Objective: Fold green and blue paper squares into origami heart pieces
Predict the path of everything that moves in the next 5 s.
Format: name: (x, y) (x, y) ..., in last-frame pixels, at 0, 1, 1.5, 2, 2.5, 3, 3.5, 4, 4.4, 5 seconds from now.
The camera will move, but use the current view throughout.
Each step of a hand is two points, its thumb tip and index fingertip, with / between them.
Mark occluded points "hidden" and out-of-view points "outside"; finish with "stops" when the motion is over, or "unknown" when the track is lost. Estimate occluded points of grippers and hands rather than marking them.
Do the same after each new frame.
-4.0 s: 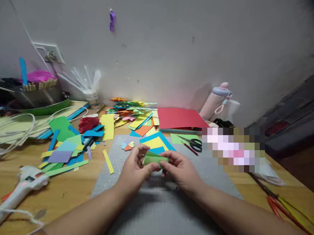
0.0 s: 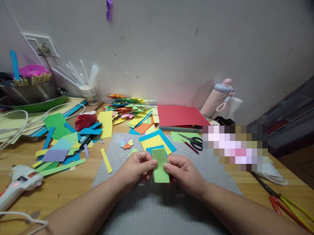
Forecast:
light green folded paper square: (160, 166) (162, 173) (159, 163) (162, 161) (162, 160) (160, 162) (162, 161) (164, 159) (164, 161) (157, 161)
left hand: (159, 160)/(149, 166) (154, 157)/(146, 167) (160, 163)/(159, 170) (162, 162)/(153, 174) (159, 160)/(151, 175) (156, 156)/(151, 167) (167, 179)/(162, 154) (152, 158)/(157, 151) (161, 172)/(159, 163) (157, 159)/(148, 149)
right hand: (163, 166)/(171, 178) (163, 171)/(171, 181) (162, 162)/(168, 175) (165, 159)/(170, 172) (164, 159)/(169, 171) (162, 162)/(166, 170) (160, 161)/(162, 164) (166, 152)/(161, 150) (164, 152)/(161, 159) (159, 163)/(156, 158)

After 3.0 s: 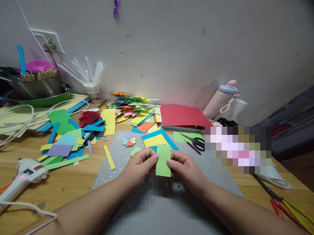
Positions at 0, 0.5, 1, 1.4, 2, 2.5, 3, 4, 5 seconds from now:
light green folded paper square: (163, 161) (166, 159) (167, 158) (167, 160) (160, 159) (161, 159) (161, 160) (161, 161) (163, 184)
left hand: (160, 154)/(154, 165) (170, 177)/(165, 153) (155, 156)/(160, 149) (164, 170)/(162, 161) (161, 157)/(152, 147) (162, 158)/(158, 158) (163, 158)/(159, 160) (163, 157)/(156, 162) (167, 173)/(160, 177)
right hand: (165, 160)/(169, 169) (163, 159)/(165, 163) (170, 151)/(164, 149) (167, 151)/(165, 157) (163, 161)/(160, 156) (162, 164)/(160, 158) (162, 162)/(161, 161) (162, 160)/(159, 161) (162, 175)/(171, 182)

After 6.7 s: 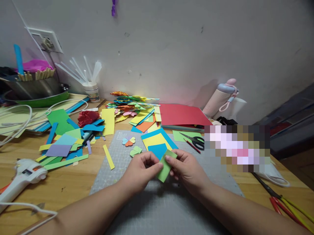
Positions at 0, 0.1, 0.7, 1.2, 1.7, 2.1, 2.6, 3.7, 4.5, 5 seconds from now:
light green folded paper square: (166, 166) (166, 166) (166, 168) (166, 169) (166, 169) (166, 169) (165, 170) (160, 164) (162, 169) (162, 165)
left hand: (163, 164)/(158, 168) (164, 165)/(158, 168) (165, 166)/(158, 169) (165, 167)/(161, 174) (164, 167)/(159, 175) (164, 167)/(161, 174) (164, 167)/(163, 175) (161, 160)/(157, 163) (163, 160)/(159, 164) (161, 155)/(158, 160)
right hand: (164, 156)/(167, 162) (164, 156)/(167, 162) (164, 156)/(168, 163) (164, 157)/(167, 164) (164, 156)/(168, 163) (164, 157)/(168, 163) (163, 158)/(168, 164) (162, 163)/(168, 167) (165, 164)/(171, 169) (165, 163)/(170, 170)

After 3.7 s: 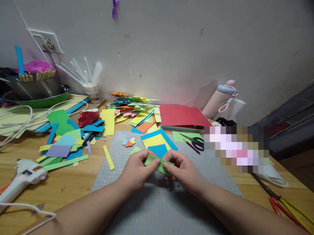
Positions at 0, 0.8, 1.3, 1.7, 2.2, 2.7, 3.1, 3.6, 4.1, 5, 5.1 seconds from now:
light green folded paper square: (159, 164) (162, 170) (162, 166) (162, 165) (162, 166) (162, 168) (161, 170) (160, 174) (164, 163) (158, 154) (158, 155)
left hand: (160, 160)/(156, 164) (163, 161)/(159, 165) (160, 156)/(157, 160) (160, 155)/(157, 158) (158, 153)/(155, 161) (156, 151)/(153, 159) (159, 155)/(157, 161) (162, 158)/(156, 164) (162, 159)/(156, 165) (158, 155)/(156, 162) (158, 155)/(156, 161)
right hand: (162, 164)/(168, 167) (164, 165)/(170, 169) (165, 164)/(170, 171) (165, 163)/(171, 170) (166, 164)/(171, 171) (165, 165)/(171, 172) (165, 168)/(170, 174) (163, 172)/(171, 177) (166, 160)/(172, 166) (164, 159)/(164, 160) (164, 160)/(164, 160)

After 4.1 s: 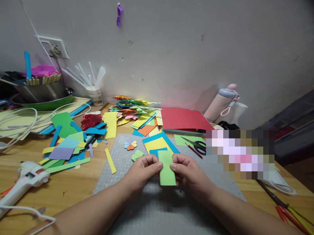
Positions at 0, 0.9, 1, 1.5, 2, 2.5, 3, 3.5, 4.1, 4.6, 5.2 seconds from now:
light green folded paper square: (167, 168) (160, 158) (160, 159) (160, 161) (162, 163) (163, 165) (164, 166) (165, 168) (164, 175) (165, 175) (167, 167)
left hand: (165, 163)/(158, 169) (161, 159)/(159, 166) (160, 159)/(159, 166) (162, 161)/(157, 169) (164, 162)/(159, 170) (167, 165)/(159, 171) (165, 164)/(158, 168) (163, 162)/(156, 168) (160, 163)/(148, 172) (157, 156)/(153, 167) (165, 165)/(157, 176)
right hand: (169, 165)/(175, 171) (167, 164)/(166, 164) (167, 164)/(166, 164) (167, 165)/(166, 166) (167, 166)/(168, 168) (168, 166)/(169, 170) (167, 166)/(172, 171) (168, 168)/(175, 173) (167, 174)/(172, 176) (167, 172)/(174, 175) (169, 164)/(177, 171)

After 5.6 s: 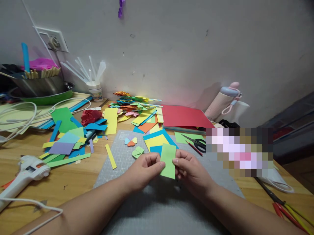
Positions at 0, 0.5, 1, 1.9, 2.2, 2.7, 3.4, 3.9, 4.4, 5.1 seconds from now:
light green folded paper square: (168, 161) (169, 158) (166, 162) (160, 163) (160, 163) (168, 172) (168, 171) (163, 165) (164, 163) (160, 154)
left hand: (169, 162)/(155, 170) (168, 162)/(156, 170) (169, 162)/(161, 168) (163, 157)/(159, 161) (163, 157)/(158, 161) (167, 165)/(161, 172) (167, 164)/(161, 171) (163, 158)/(157, 164) (162, 157)/(156, 164) (159, 152)/(157, 159)
right hand: (171, 159)/(178, 165) (172, 156)/(179, 163) (168, 159)/(174, 165) (166, 159)/(169, 167) (166, 159)/(169, 167) (168, 160)/(171, 167) (174, 155)/(176, 165) (169, 157)/(174, 169) (168, 160)/(176, 172) (169, 155)/(170, 166)

